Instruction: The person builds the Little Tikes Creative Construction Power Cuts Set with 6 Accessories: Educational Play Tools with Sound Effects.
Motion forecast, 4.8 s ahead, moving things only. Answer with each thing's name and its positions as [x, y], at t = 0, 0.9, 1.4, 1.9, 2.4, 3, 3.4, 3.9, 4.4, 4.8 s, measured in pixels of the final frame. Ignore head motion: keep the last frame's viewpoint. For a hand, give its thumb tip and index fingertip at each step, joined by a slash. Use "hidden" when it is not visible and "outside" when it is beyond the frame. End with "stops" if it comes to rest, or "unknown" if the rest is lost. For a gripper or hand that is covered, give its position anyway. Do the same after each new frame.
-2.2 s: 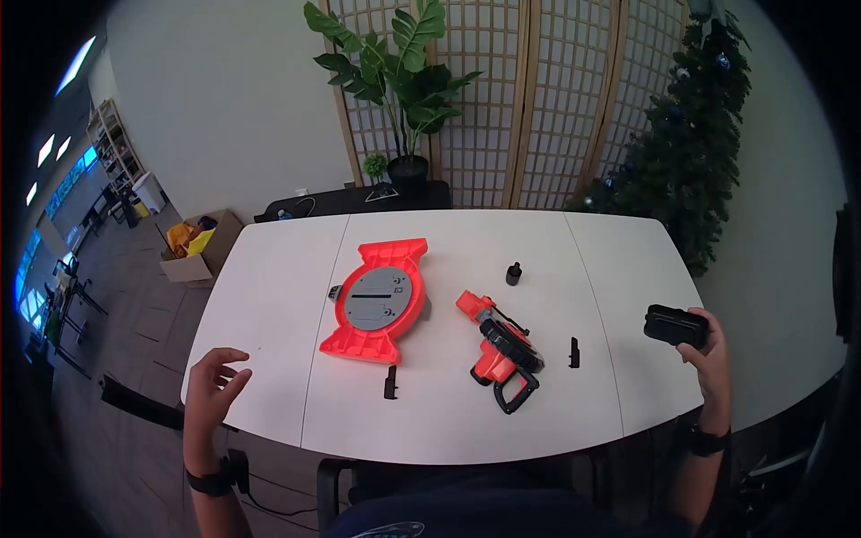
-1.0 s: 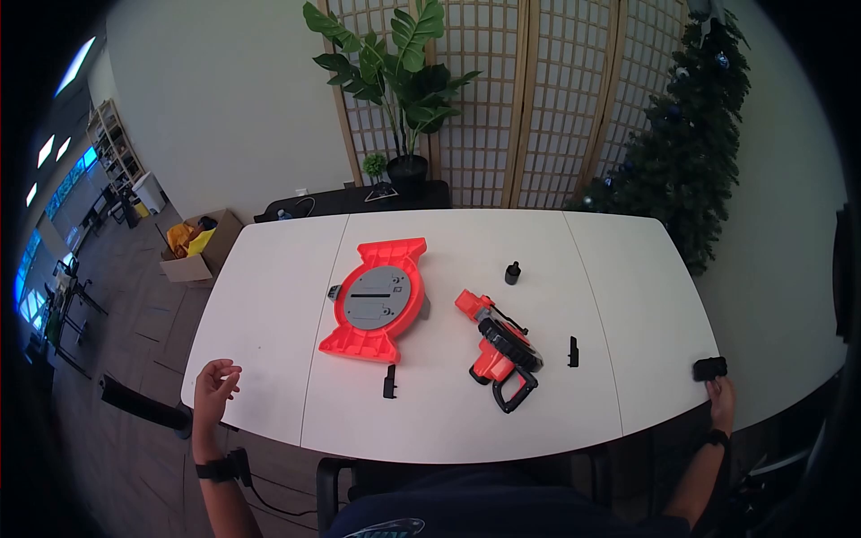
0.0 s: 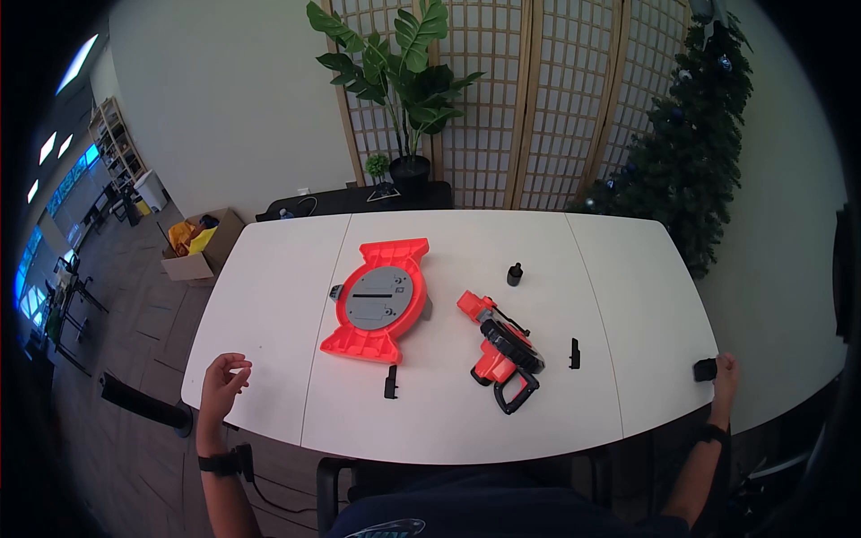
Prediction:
orange saw base with gray turntable: [379, 297] [379, 297] [379, 297] [379, 297] [381, 297] [384, 295] [383, 297] [383, 295] [384, 293] [392, 273]
orange and black toy saw head: [503, 347] [503, 347] [503, 347] [503, 347] [503, 348] [524, 312] [562, 265] [559, 271] stops
small black plastic fence piece: [574, 354] [574, 354] [574, 352] [571, 332] stops
left hand: [246, 365]/[241, 355] [351, 368]/[353, 346] [354, 359]/[357, 348] [359, 357]/[360, 344] [368, 354]/[364, 342] [369, 347]/[377, 330] [371, 347]/[375, 337] [374, 341]/[378, 333] [375, 338]/[378, 328] [362, 307]/[357, 293]
right hand: [719, 352]/[723, 351] [580, 368]/[570, 335] [575, 362]/[565, 344] [557, 339]/[557, 328] [509, 369]/[514, 323] [543, 319]/[546, 293] [582, 271]/[587, 248] [576, 271]/[578, 251] [568, 274]/[571, 250] [562, 266]/[583, 230]

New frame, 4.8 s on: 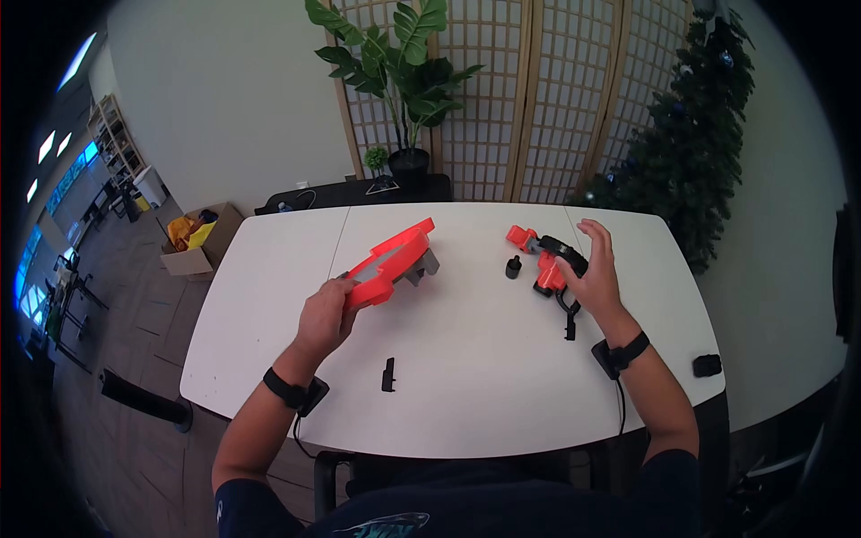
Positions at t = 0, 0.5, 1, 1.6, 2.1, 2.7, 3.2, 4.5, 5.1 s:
orange saw base with gray turntable: [390, 264] [426, 279] [439, 297] [443, 306] [442, 302] [445, 303] stops
left hand: [359, 297]/[354, 282] [353, 262]/[356, 254] [358, 262]/[370, 266] [406, 296]/[379, 283] [411, 297]/[386, 288] [422, 339]/[395, 281] [416, 342]/[394, 273] [421, 345]/[412, 278] [421, 347]/[412, 278]
right hand: [561, 257]/[582, 220] [504, 297]/[517, 259] [495, 297]/[506, 268] [485, 318]/[511, 270] [484, 333]/[504, 270] [487, 331]/[500, 280] [489, 337]/[507, 284] [480, 333]/[478, 276] [479, 333]/[478, 276]

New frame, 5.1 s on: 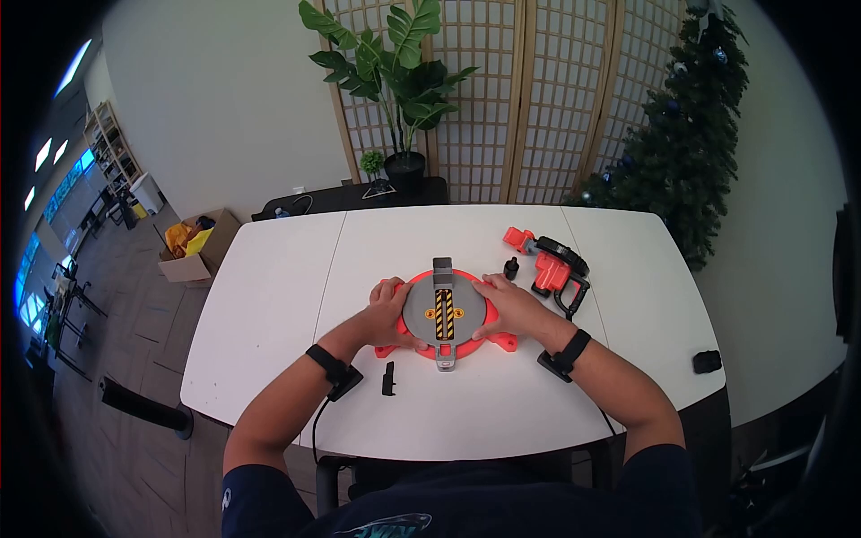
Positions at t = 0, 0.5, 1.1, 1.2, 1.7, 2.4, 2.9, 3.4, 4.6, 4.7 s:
small black plastic fence piece: hidden hidden hidden hidden [568, 327] [563, 328] [557, 326] [523, 305] [483, 288] [489, 289]
right hand: [478, 336]/[476, 279] [478, 338]/[476, 280] [487, 336]/[486, 279] [495, 321]/[493, 275] [557, 327]/[568, 315] [562, 337]/[569, 322] [571, 326]/[569, 317] [542, 307]/[538, 297] [498, 286]/[496, 278] [503, 287]/[502, 280]

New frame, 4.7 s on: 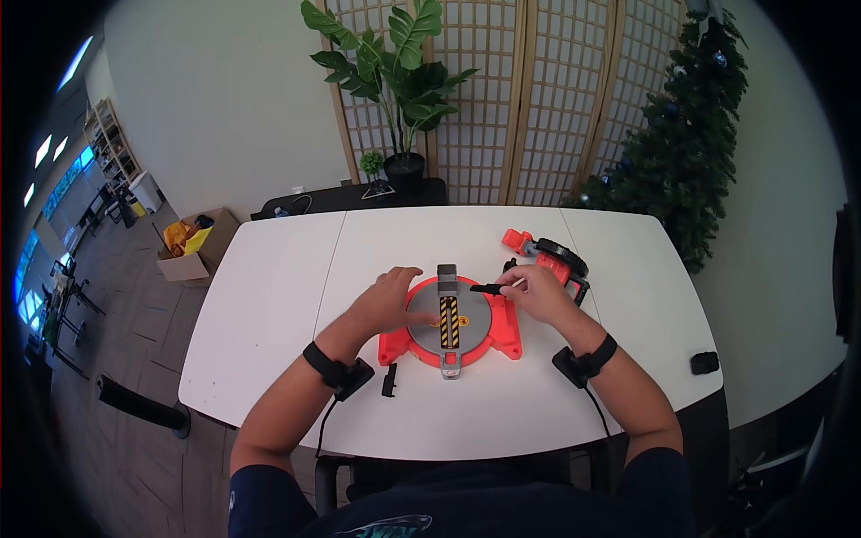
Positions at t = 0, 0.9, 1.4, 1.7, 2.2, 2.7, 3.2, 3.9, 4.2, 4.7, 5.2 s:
small black plastic fence piece: [488, 289] [489, 302] [489, 304] [488, 304] [489, 304] [490, 304] [490, 304] [489, 304] [488, 305] [493, 306] [495, 306]
small black plastic fence piece: [389, 381] [389, 381] [389, 381] [389, 381] [389, 381] [391, 381] [385, 385] [391, 348] [395, 319] [396, 299] [425, 305]
left hand: [435, 318]/[419, 267] [408, 354]/[408, 286] [410, 354]/[408, 288] [410, 356]/[407, 288] [405, 359]/[407, 306] [396, 388]/[376, 373] [384, 390]/[375, 377] [387, 350]/[382, 344] [391, 321]/[393, 324] [398, 296]/[404, 298] [421, 308]/[431, 292]
right hand: [503, 287]/[501, 280] [503, 298]/[504, 294] [502, 298]/[499, 296] [502, 299]/[500, 298] [503, 299]/[501, 298] [502, 308]/[499, 297] [501, 315]/[500, 296] [499, 325]/[499, 286] [498, 352]/[489, 283] [505, 348]/[488, 287] [481, 326]/[479, 290]

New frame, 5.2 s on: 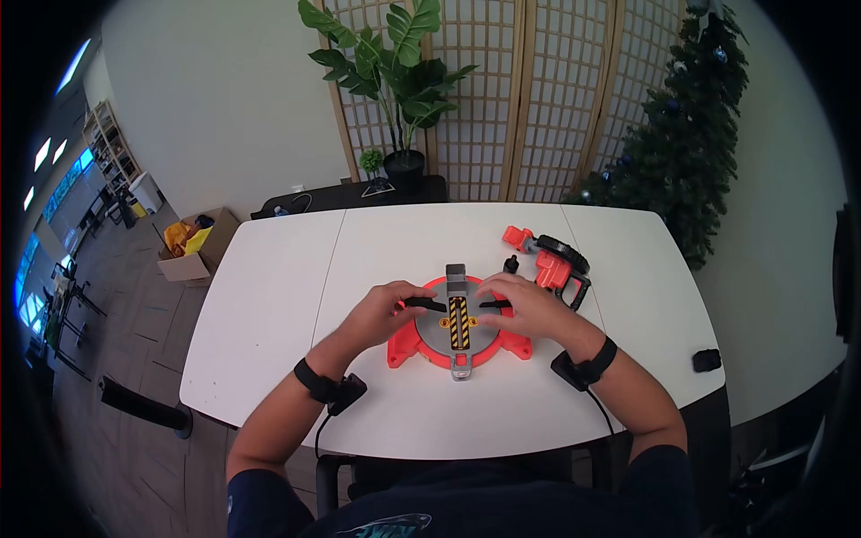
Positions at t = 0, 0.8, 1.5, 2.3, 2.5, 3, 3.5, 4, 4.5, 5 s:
left hand: [421, 306]/[432, 291] [422, 296]/[424, 289] [412, 304]/[414, 298] [411, 310]/[407, 304] [412, 310]/[408, 303] [412, 311]/[407, 303] [412, 311]/[408, 302] [413, 311]/[412, 304] [420, 345]/[408, 288] [416, 358]/[407, 284]
right hand: [482, 324]/[480, 289] [490, 309]/[489, 288] [504, 335]/[495, 295] [507, 309]/[503, 296] [506, 304]/[504, 294] [506, 302]/[509, 296] [506, 302]/[508, 296] [506, 304]/[504, 294] [515, 310]/[507, 295] [559, 264]/[566, 240]

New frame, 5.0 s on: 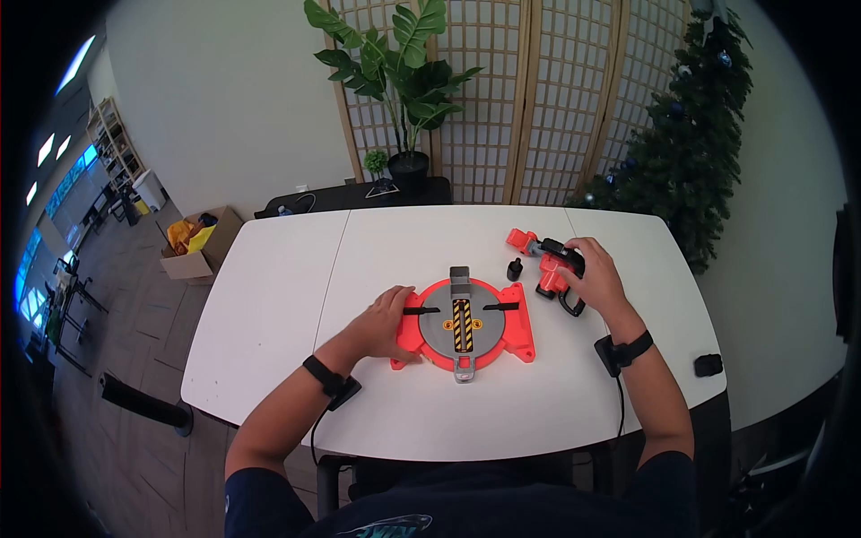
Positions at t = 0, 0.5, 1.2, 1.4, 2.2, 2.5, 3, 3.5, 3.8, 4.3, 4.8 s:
orange and black toy saw head: [557, 268] [558, 267] [558, 267] [562, 260] [493, 287] [490, 293] [487, 300] [482, 302] [470, 302] [477, 304] [479, 299]
left hand: [418, 359]/[410, 285] [418, 355]/[414, 290] [419, 349]/[411, 283] [416, 345]/[408, 279] [436, 304]/[428, 282] [434, 326]/[435, 308] [429, 323]/[432, 308] [430, 310]/[422, 284] [427, 301]/[413, 275] [446, 310]/[429, 285] [451, 311]/[427, 288]
right hand: [563, 267]/[570, 243] [562, 272]/[575, 244] [572, 265]/[572, 244] [579, 260]/[577, 238] [533, 305]/[516, 294] [529, 314]/[512, 303] [539, 300]/[543, 252] [531, 314]/[538, 293] [516, 360]/[531, 302] [520, 316]/[542, 298] [516, 284]/[543, 280]

